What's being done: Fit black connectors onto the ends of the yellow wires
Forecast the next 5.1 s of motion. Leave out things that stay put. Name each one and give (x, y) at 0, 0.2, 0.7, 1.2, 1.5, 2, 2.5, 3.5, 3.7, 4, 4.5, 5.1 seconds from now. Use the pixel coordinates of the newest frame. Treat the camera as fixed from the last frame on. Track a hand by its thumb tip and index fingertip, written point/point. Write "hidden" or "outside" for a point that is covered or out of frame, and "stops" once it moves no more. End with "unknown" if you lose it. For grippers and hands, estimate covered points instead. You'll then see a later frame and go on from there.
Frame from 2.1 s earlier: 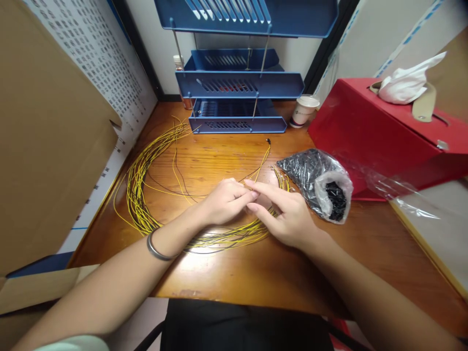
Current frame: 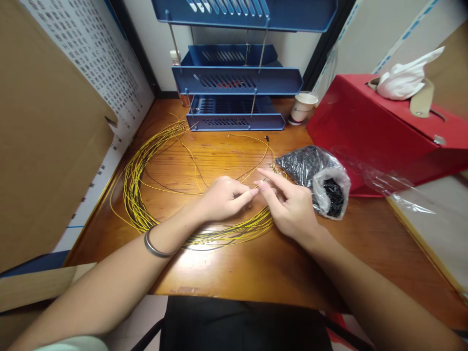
left hand: (257, 193)/(243, 212) (258, 194)/(240, 212) (259, 196)/(237, 209) (257, 197)/(237, 210) (256, 195)/(239, 209) (259, 196)/(236, 209) (258, 196)/(237, 209) (259, 196)/(237, 209) (257, 196)/(240, 209) (259, 196)/(238, 209) (258, 194)/(240, 208) (258, 189)/(255, 194)
right hand: (260, 185)/(255, 172) (259, 185)/(253, 180) (261, 183)/(256, 180) (259, 186)/(254, 184) (256, 192)/(248, 189) (263, 182)/(259, 180) (262, 183)/(257, 184) (265, 181)/(259, 185) (260, 187)/(252, 184) (266, 180)/(260, 185) (261, 185)/(255, 182) (264, 185)/(261, 184)

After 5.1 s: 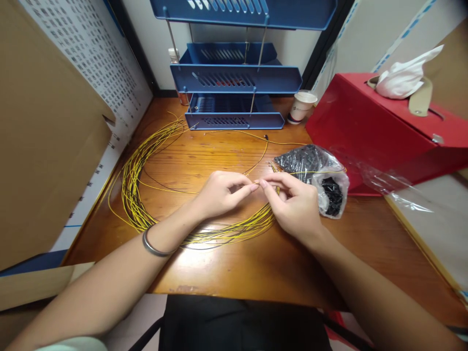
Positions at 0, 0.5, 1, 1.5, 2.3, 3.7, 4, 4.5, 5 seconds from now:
left hand: (257, 188)/(254, 194) (255, 183)/(256, 186) (254, 182)/(256, 183) (253, 179)/(252, 178) (253, 181)/(254, 185) (244, 170)/(245, 181) (254, 187)/(254, 185) (253, 181)/(242, 196) (263, 200)/(244, 202)
right hand: (263, 184)/(260, 183) (266, 179)/(264, 176) (263, 181)/(262, 179) (266, 179)/(266, 180) (260, 183)/(259, 183) (263, 185)/(261, 190) (262, 186)/(260, 188) (259, 186)/(258, 189) (259, 190)/(259, 196)

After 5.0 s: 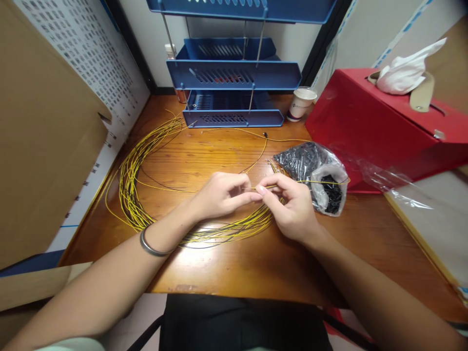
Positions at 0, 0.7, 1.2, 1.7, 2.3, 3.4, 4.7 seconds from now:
left hand: (262, 198)/(243, 200) (256, 193)/(245, 211) (262, 200)/(234, 207) (256, 192)/(237, 211) (256, 191)/(238, 207) (254, 185)/(238, 201) (255, 187)/(249, 184)

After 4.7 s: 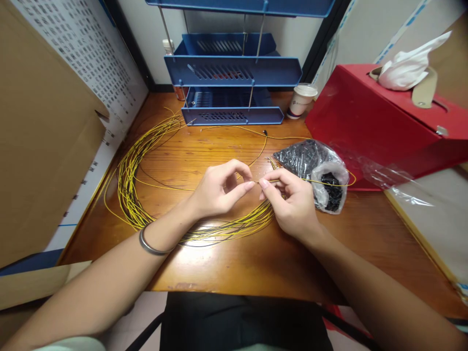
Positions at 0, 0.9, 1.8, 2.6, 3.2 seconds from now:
left hand: (255, 185)/(248, 182) (260, 190)/(248, 192) (258, 192)/(230, 207) (261, 200)/(232, 203) (258, 191)/(232, 205)
right hand: (261, 182)/(260, 188) (261, 184)/(260, 188) (253, 191)/(254, 196) stops

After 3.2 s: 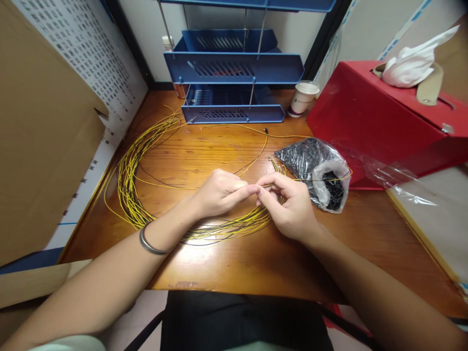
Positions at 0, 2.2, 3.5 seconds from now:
single yellow wire: (259, 186) (328, 189) (264, 166)
left hand: (259, 190)/(233, 203) (349, 152)/(351, 151) (249, 170)/(247, 168)
right hand: (254, 189)/(256, 195) (262, 176)/(265, 184) (266, 170)/(268, 173)

